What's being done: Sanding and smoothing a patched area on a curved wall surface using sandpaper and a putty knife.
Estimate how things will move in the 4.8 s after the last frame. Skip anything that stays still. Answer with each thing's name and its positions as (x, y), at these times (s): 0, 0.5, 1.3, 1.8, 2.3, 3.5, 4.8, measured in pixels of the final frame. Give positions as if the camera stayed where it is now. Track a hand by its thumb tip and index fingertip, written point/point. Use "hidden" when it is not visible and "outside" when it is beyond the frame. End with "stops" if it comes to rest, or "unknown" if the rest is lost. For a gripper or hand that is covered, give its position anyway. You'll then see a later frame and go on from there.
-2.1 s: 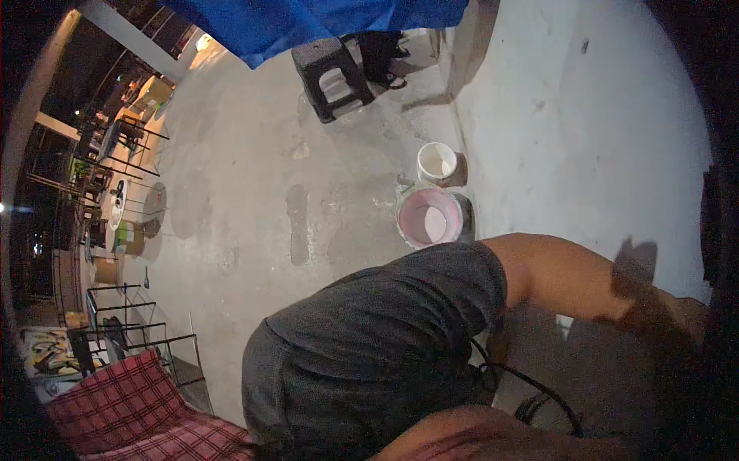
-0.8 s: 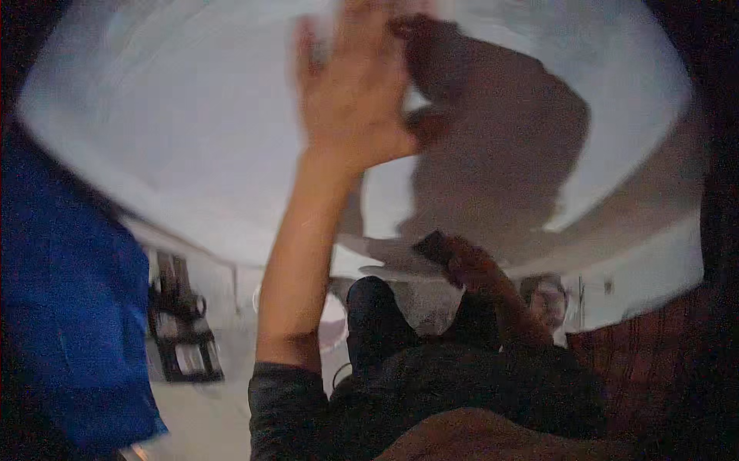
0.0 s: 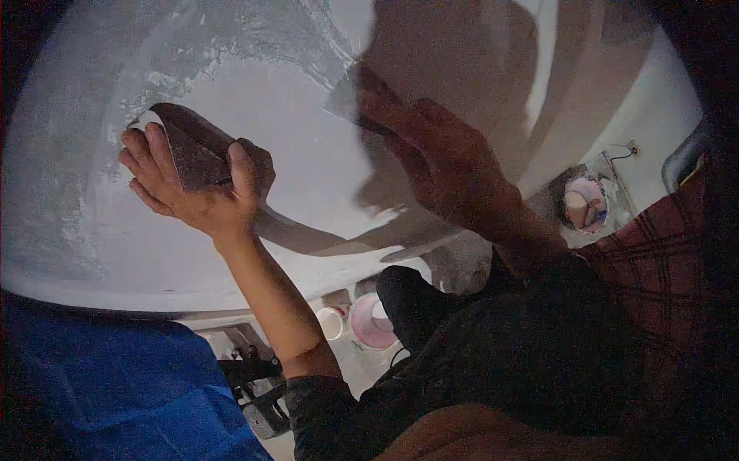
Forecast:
folded sandpaper sheet: (185, 145) (184, 149) (209, 113) (205, 106) (211, 114) hidden hidden
metal putty knife with wooden handle: (360, 104) (349, 81) (359, 88) (337, 128) (354, 129) hidden hidden
left hand: (239, 141)/(151, 125) (238, 143)/(150, 128) (261, 130)/(182, 106) (248, 125)/(176, 101) (257, 128)/(187, 107) unknown
right hand: (392, 145)/(361, 99) (383, 133)/(353, 87) (395, 111)/(347, 73) (370, 136)/(326, 114) (385, 151)/(373, 135) unknown

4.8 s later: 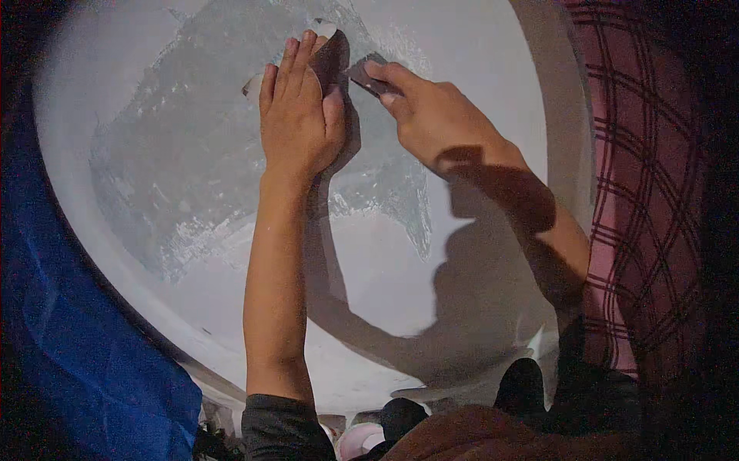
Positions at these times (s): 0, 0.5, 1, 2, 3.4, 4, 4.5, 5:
folded sandpaper sheet: (307, 63) (308, 63) (309, 65) (307, 66) (304, 68) (304, 70) (306, 71) (315, 49)
metal putty knife with wooden handle: (373, 76) (377, 73) (373, 70) (370, 68) (370, 71) (377, 73) (384, 78) (467, 141)
left hand: (331, 90)/(318, 49) (334, 90)/(321, 45) (343, 88)/(324, 40) (341, 88)/(322, 44) (343, 91)/(322, 48) (343, 94)/(320, 49) (344, 96)/(320, 51) (345, 69)/(329, 36)
right hand: (386, 91)/(376, 66) (389, 91)/(377, 66) (391, 91)/(375, 65) (387, 91)/(372, 68) (388, 91)/(376, 65) (389, 95)/(376, 66) (397, 102)/(381, 63) (467, 167)/(464, 126)

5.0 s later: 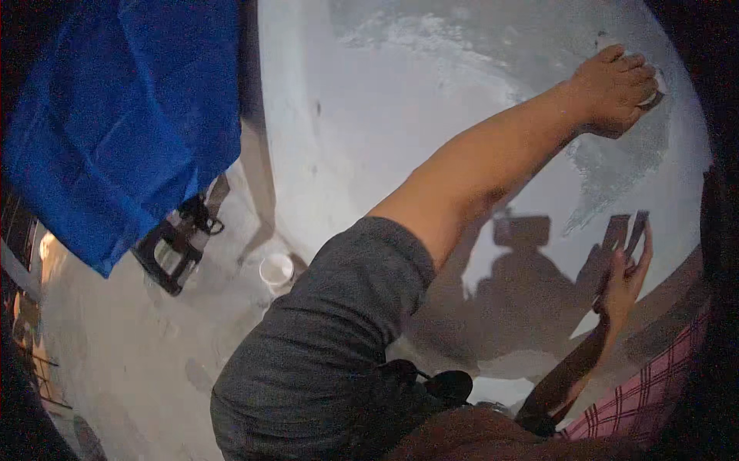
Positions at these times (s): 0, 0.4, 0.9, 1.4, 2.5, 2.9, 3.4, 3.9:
folded sandpaper sheet: (642, 81) (608, 201) (512, 154) (361, 171) (500, 28) outside outside outside
metal putty knife with wooden handle: (635, 240) (569, 350) (532, 315) (511, 159) (635, 51) (663, 116) (625, 64) outside
left hand: (644, 116)/(656, 90) (590, 214)/(616, 208) (505, 181)/(522, 146) (372, 187)/(362, 160) (503, 59)/(499, 28) outside outside outside
right hand: (620, 251)/(641, 231) (588, 333)/(614, 323) (537, 300)/(560, 280) (504, 153)/(513, 124) (645, 96)/(642, 44) (655, 159)/(668, 118) (633, 104)/(635, 60) (540, 1)/outside

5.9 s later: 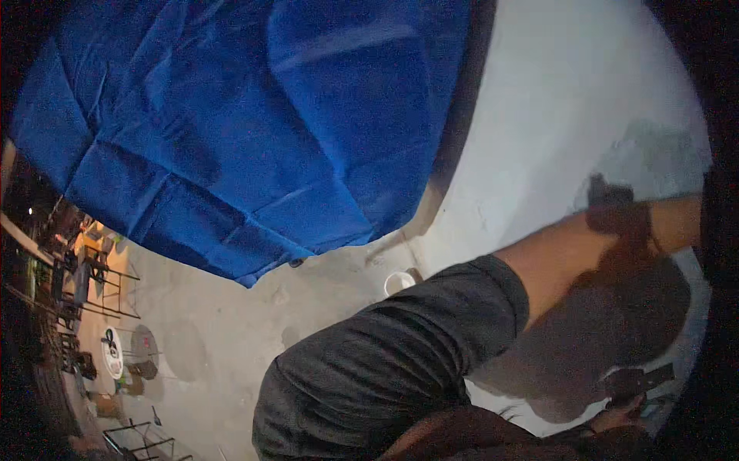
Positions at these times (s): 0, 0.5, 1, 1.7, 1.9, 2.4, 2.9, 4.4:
metal putty knife with wooden handle: (649, 380) hidden hidden (555, 420) (653, 386) hidden hidden hidden

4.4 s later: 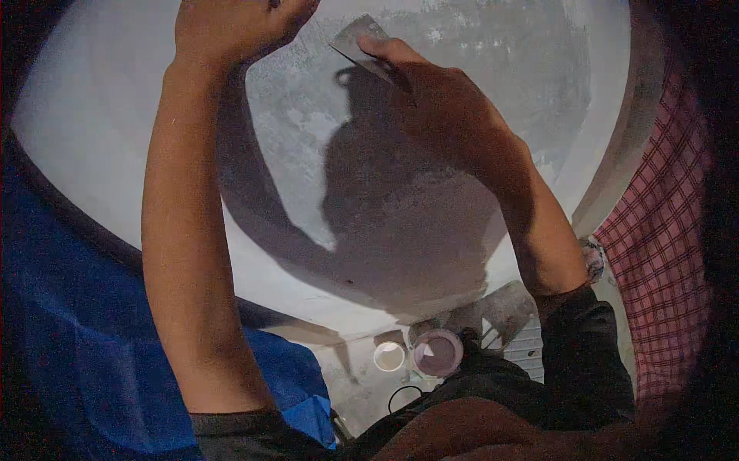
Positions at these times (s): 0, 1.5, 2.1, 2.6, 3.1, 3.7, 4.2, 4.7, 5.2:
metal putty knife with wooden handle: (369, 52) (473, 51) (417, 70) (554, 111) (554, 98) (361, 23) (371, 31) (382, 41) (369, 44)
right hand: (390, 95)/(374, 70) (492, 78)/(456, 32) (460, 128)/(431, 78) (573, 105)/(554, 86) (588, 90)/(558, 49) (394, 84)/(389, 40) (383, 77)/(389, 60) (372, 82)/(369, 42) (386, 71)/(403, 72)

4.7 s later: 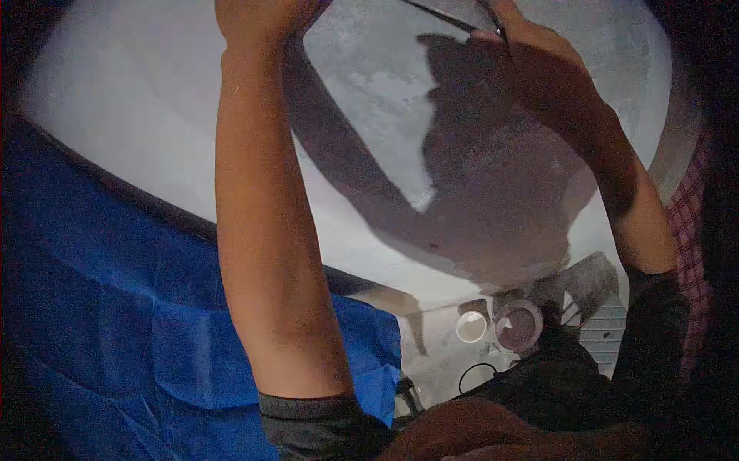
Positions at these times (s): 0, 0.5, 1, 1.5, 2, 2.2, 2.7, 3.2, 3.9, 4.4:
folded sandpaper sheet: outside outside outside outside outside outside outside outside (420, 15) (518, 48)
metal putty knife with wooden handle: (456, 14) (444, 18) (441, 13) (427, 17) (435, 18) (437, 18) (436, 12) (434, 9) (601, 92) (659, 172)
left hand: outside outside outside outside outside outside outside outside (407, 27)/outside (456, 50)/(454, 14)
right hand: (456, 55)/(444, 15) (468, 44)/(483, 43) (478, 40)/(489, 37) (465, 48)/(473, 41) (470, 44)/(480, 42) (470, 43)/(481, 43) (473, 38)/(483, 40) (470, 36)/(479, 34) (613, 132)/(603, 121) (660, 202)/(661, 174)

